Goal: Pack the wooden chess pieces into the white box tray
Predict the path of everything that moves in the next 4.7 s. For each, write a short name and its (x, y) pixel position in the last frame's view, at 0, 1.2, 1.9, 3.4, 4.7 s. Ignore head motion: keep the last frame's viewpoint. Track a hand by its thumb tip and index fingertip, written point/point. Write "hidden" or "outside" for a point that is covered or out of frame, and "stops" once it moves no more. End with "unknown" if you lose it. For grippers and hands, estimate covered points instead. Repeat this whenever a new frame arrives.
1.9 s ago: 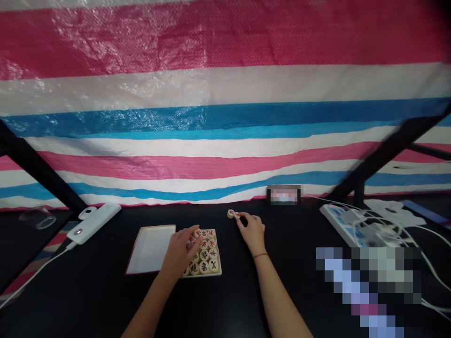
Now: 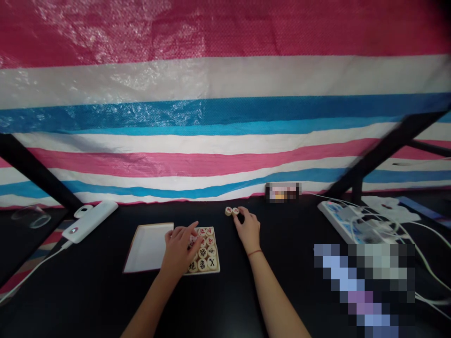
round wooden chess piece: hidden (209, 230) (243, 215) (235, 211) (240, 212)
left hand: (197, 237)/(198, 224) (202, 228)/(201, 224) (201, 228)/(202, 222) (208, 237)/(211, 223) (202, 231)/(203, 234)
right hand: (235, 215)/(237, 209) (209, 235)/(206, 224) (245, 217)/(247, 216) (237, 216)/(236, 213) (217, 224)/(214, 226)

